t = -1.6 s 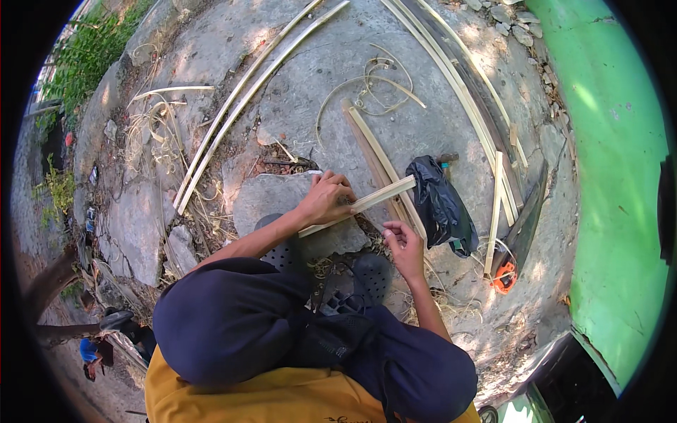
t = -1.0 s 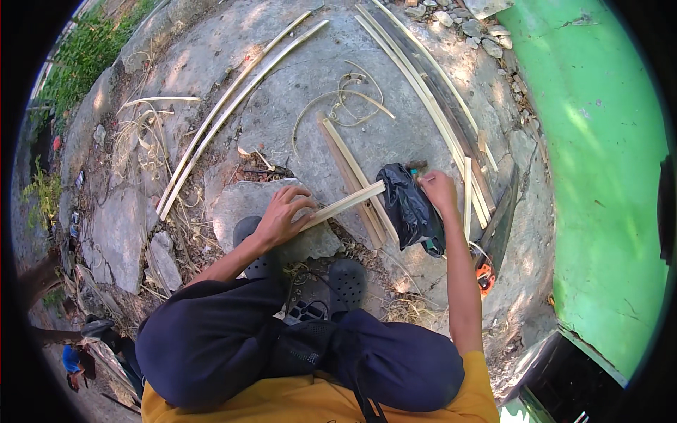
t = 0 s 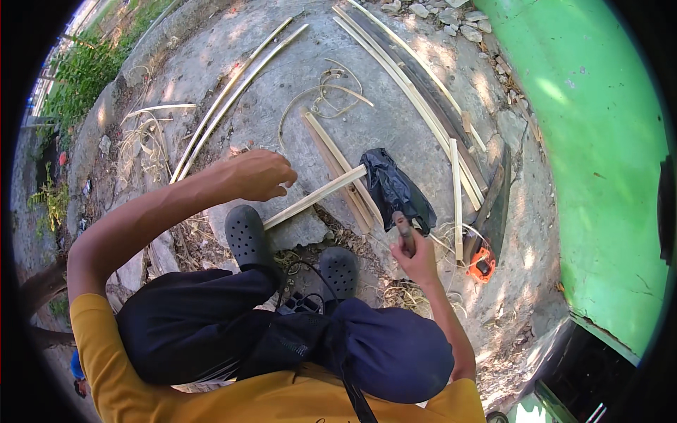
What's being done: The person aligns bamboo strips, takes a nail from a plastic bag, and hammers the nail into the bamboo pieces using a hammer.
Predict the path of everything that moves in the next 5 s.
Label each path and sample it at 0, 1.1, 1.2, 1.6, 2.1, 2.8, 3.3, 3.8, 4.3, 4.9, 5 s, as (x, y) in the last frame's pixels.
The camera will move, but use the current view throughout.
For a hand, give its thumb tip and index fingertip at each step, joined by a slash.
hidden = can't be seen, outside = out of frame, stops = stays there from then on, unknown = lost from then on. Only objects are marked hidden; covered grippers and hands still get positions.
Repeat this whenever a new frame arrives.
hammer with teal and wood handle: (407, 239) (423, 195) (422, 193) (417, 188) (405, 187) (414, 213) (421, 217) (427, 219) (432, 219) (431, 223) (425, 218)
black plastic bag: (397, 190) (394, 172) (394, 172) (388, 168) (386, 168) (393, 177) (402, 180) (398, 184) (400, 186) (397, 186) (393, 185)
left hand: (284, 190)/(286, 181) (390, 172)/(374, 165) (389, 168)/(373, 166) (365, 158)/(380, 156) (378, 166)/(380, 162) (383, 165)/(382, 164) (392, 175)/(391, 174) (389, 163)/(388, 159) (390, 181)/(386, 179) (405, 151)/(402, 153) (399, 153)/(400, 155)
right hand: (394, 241)/(401, 242) (408, 176)/(420, 178) (407, 173)/(420, 175) (408, 173)/(416, 173) (395, 175)/(397, 170) (412, 196)/(410, 191) (418, 197)/(421, 195) (427, 193)/(434, 194) (423, 192)/(430, 192) (430, 188)/(432, 193) (422, 182)/(426, 192)

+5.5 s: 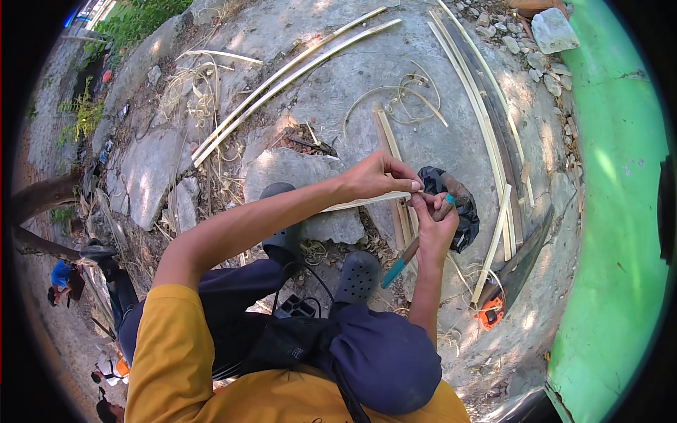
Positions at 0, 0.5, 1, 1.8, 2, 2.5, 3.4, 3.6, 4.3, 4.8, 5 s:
hammer with teal and wood handle: (420, 236) (413, 248) (438, 274) (465, 296) (457, 288) (450, 251) (450, 258) (451, 259) (442, 236) (440, 240) (437, 242)
black plastic bag: (453, 207) (453, 207) (453, 207) (455, 216) (453, 214) (452, 207) (440, 212) (442, 210) (439, 196) stops
small metal nail: hidden hidden (435, 236) (468, 260) (457, 247) (454, 209) (454, 216) (456, 217) (449, 193) (442, 197) (433, 198)
left hand: (418, 185)/(420, 185) (416, 188)/(418, 190) (444, 220)/(443, 212) (435, 222)/(435, 215) (436, 218)/(434, 207) (437, 194)/(437, 193) (424, 197)/(426, 195) (426, 199)/(429, 195) (430, 188)/(429, 182) (438, 178)/(432, 179) (440, 175)/(438, 181)
right hand: (418, 193)/(434, 203) (415, 208)/(424, 210) (437, 237)/(452, 240) (472, 264)/(484, 271) (459, 252)/(472, 259) (454, 213)/(462, 222) (454, 219)/(460, 229) (457, 220)/(465, 231) (451, 198)/(455, 210) (443, 202)/(450, 215) (434, 203)/(443, 214)

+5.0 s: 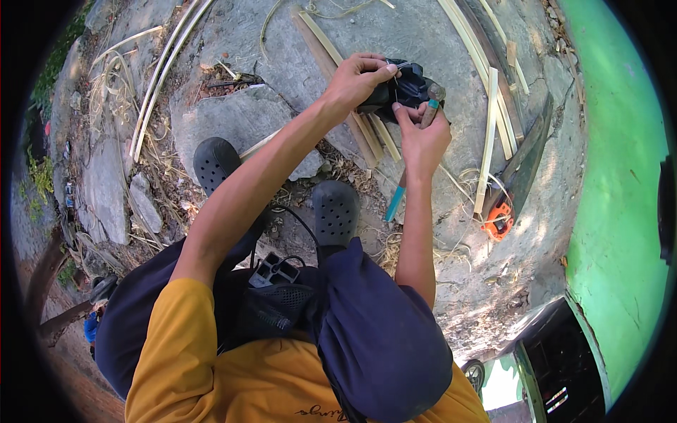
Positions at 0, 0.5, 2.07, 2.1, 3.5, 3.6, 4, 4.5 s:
hammer with teal and wood handle: (415, 150) (412, 139) (359, 172) (363, 173) (353, 167) (349, 168) (346, 157) (377, 175)
black plastic bag: (401, 90) (405, 89) (395, 103) stops
stack of short bamboo strips: (275, 135) (275, 135) (275, 135) (278, 134) (265, 121) stops
left hand: (397, 66)/(398, 74) (398, 73)/(392, 76) (294, 123)/(299, 100) (299, 126)/(304, 101) (297, 113)/(299, 99) (298, 113)/(299, 99) (299, 118)/(300, 102) (299, 111)/(301, 97)
right hand: (399, 103)/(415, 114) (402, 88)/(413, 102) (330, 148)/(353, 145) (329, 150)/(350, 146) (321, 147)/(330, 143) (316, 145)/(332, 148) (321, 151)/(328, 139) (348, 152)/(358, 149)

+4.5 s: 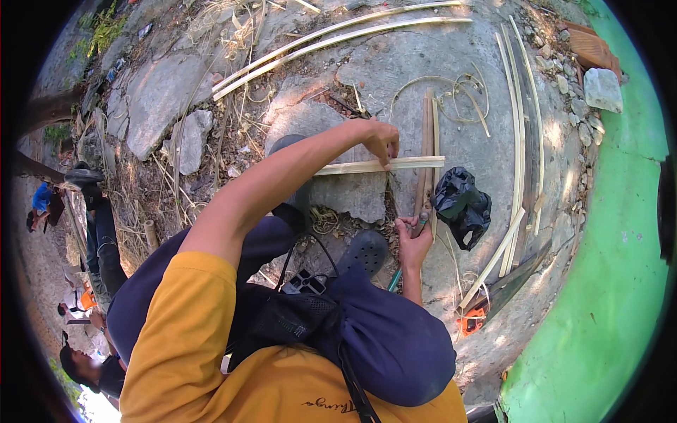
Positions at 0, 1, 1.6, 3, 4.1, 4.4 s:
hammer with teal and wood handle: (410, 245) (421, 208) (421, 202) (428, 194) stops
left hand: (387, 168)/(390, 157) (385, 159)/(389, 151) (382, 169)/(388, 157) (375, 169)/(379, 157) (371, 168)/(375, 161) (365, 163)/(366, 158)
right hand: (399, 217)/(407, 220) (418, 174)/(426, 180) (421, 168)/(434, 175) (424, 158)/(439, 163) stops

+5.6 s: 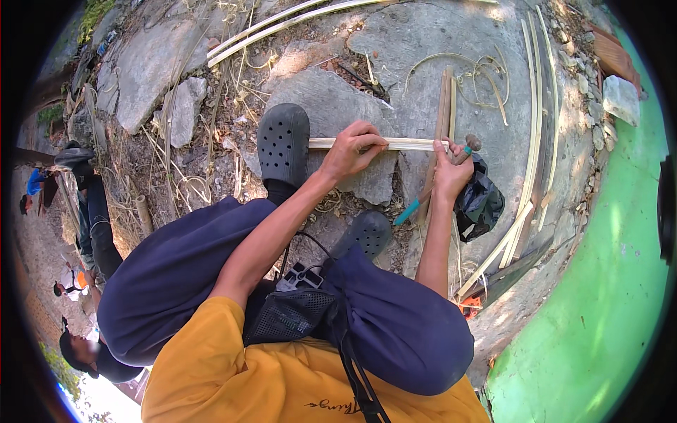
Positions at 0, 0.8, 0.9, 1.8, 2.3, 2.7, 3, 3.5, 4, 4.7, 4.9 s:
hammer with teal and wood handle: (439, 178) (421, 227) (419, 217) (404, 192) (402, 190) (401, 189) (398, 187) (403, 192) stops
right hand: (438, 138)/(454, 146) (413, 199)/(403, 190) (412, 203)/(402, 196) (399, 194)/(402, 185) (398, 193)/(400, 185) (395, 190)/(398, 184) (395, 192)/(398, 186) (394, 190)/(399, 181) (396, 191)/(399, 184) stops

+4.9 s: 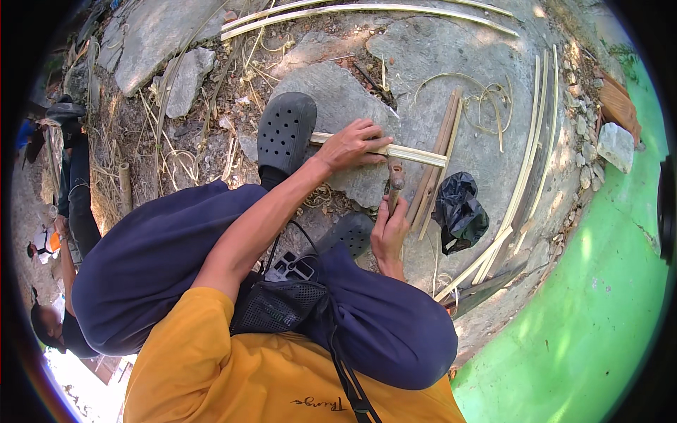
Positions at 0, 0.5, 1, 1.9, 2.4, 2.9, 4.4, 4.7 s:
hammer with teal and wood handle: (394, 201) (396, 203) (408, 210) (385, 199) (386, 198) (393, 203) hidden (402, 247)
right hand: (385, 201)/(388, 194) (387, 202)/(391, 195) (398, 209)/(401, 202) (377, 200)/(384, 193) (381, 199)/(385, 193) (383, 199)/(388, 192) (380, 156)/(385, 147) (385, 158)/(390, 152)

